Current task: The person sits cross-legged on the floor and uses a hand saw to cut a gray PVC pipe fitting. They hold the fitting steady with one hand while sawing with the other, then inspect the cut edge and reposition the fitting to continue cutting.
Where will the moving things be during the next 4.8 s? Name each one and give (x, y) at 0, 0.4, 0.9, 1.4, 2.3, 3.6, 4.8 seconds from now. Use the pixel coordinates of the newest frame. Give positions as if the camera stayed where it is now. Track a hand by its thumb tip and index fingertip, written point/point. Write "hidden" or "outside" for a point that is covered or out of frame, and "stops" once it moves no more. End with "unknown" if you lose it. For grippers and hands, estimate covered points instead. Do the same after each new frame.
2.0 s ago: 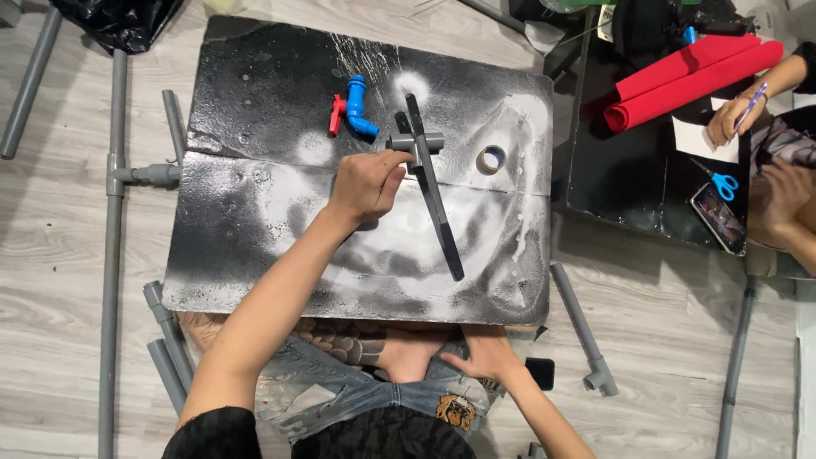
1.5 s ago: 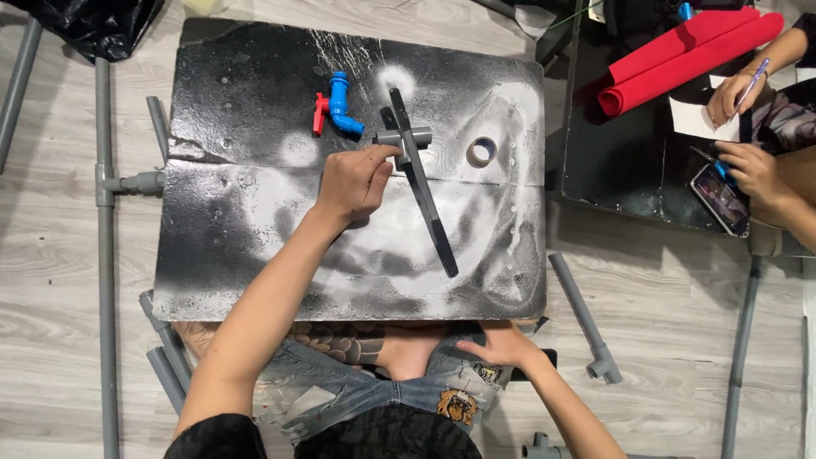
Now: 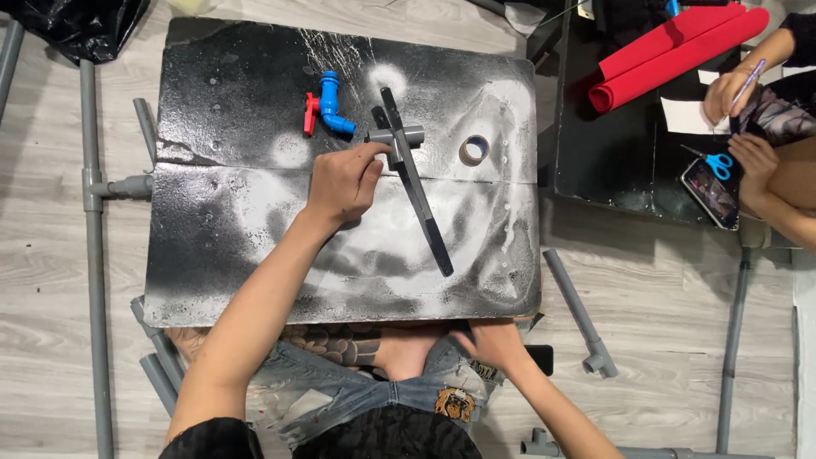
gray PVC tee fitting: (395, 139) (394, 146) (394, 150) (395, 151) (396, 158) stops
black hacksaw blade: (417, 181) (417, 181) (427, 180) (424, 184) (426, 201) (406, 151) (434, 203)
left hand: (381, 157)/(388, 153) (368, 154)/(375, 129) (385, 156)/(381, 141) (384, 156)/(384, 142) (390, 159)/(386, 148) (392, 163)/(386, 156) (391, 164)/(384, 157)
right hand: (445, 328)/(465, 315) (445, 307)/(441, 297) (448, 235)/(453, 227) (446, 230)/(448, 228) (442, 244)/(446, 256) (426, 201)/(427, 207) (449, 241)/(454, 248)

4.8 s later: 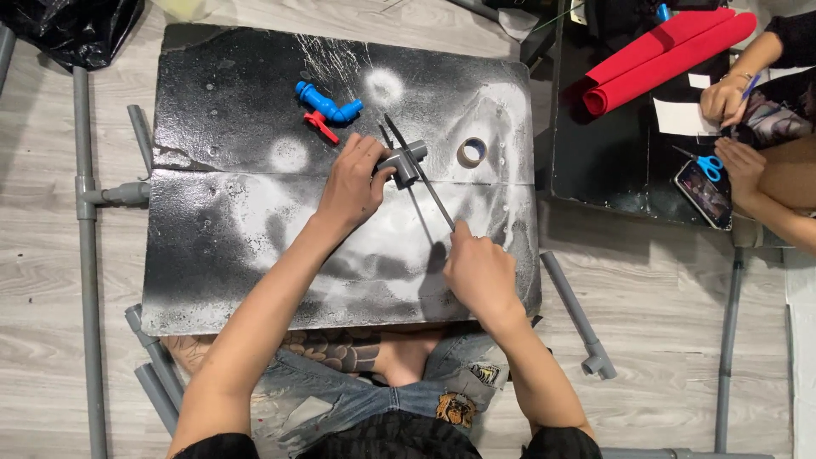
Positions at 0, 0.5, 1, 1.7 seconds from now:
black hacksaw blade: (441, 204) (421, 178) (404, 140) (403, 142)
left hand: (397, 166)/(390, 158) (398, 171)/(392, 164) (397, 166)/(391, 161) (345, 141)/(353, 123)
right hand: (457, 241)/(461, 248) (439, 216)/(441, 224) (426, 190)/(430, 198) (420, 185)/(425, 194)

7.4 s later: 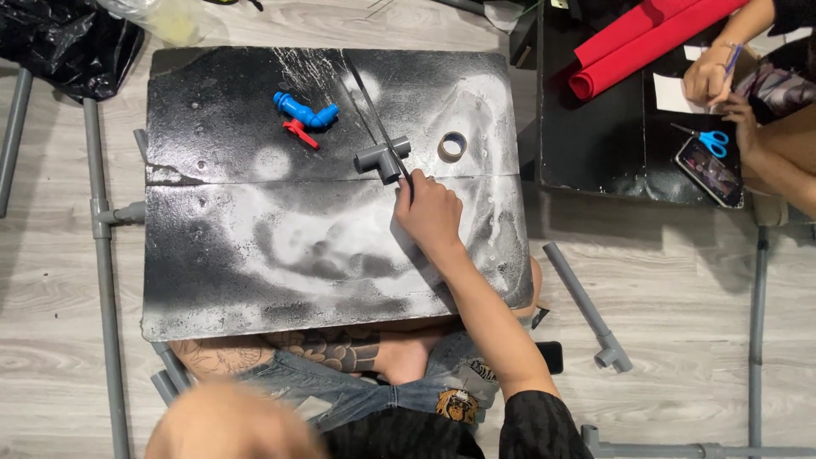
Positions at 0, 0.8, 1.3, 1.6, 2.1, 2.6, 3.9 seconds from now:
gray PVC tee fitting: (384, 158) (388, 151) (387, 153) (387, 156) (396, 170) stops
black hacksaw blade: (388, 140) (393, 140) (389, 131) (420, 189) (408, 159) stops
left hand: outside (381, 156)/(371, 145) (383, 156)/(375, 149) (384, 156)/(376, 150) (392, 165)/(386, 159) stops
right hand: (403, 182)/(412, 191) (414, 186)/(418, 195) (407, 171)/(414, 177) (443, 234)/(447, 241) (422, 197)/(428, 205) (418, 195)/(425, 206) (422, 193)/(429, 199)

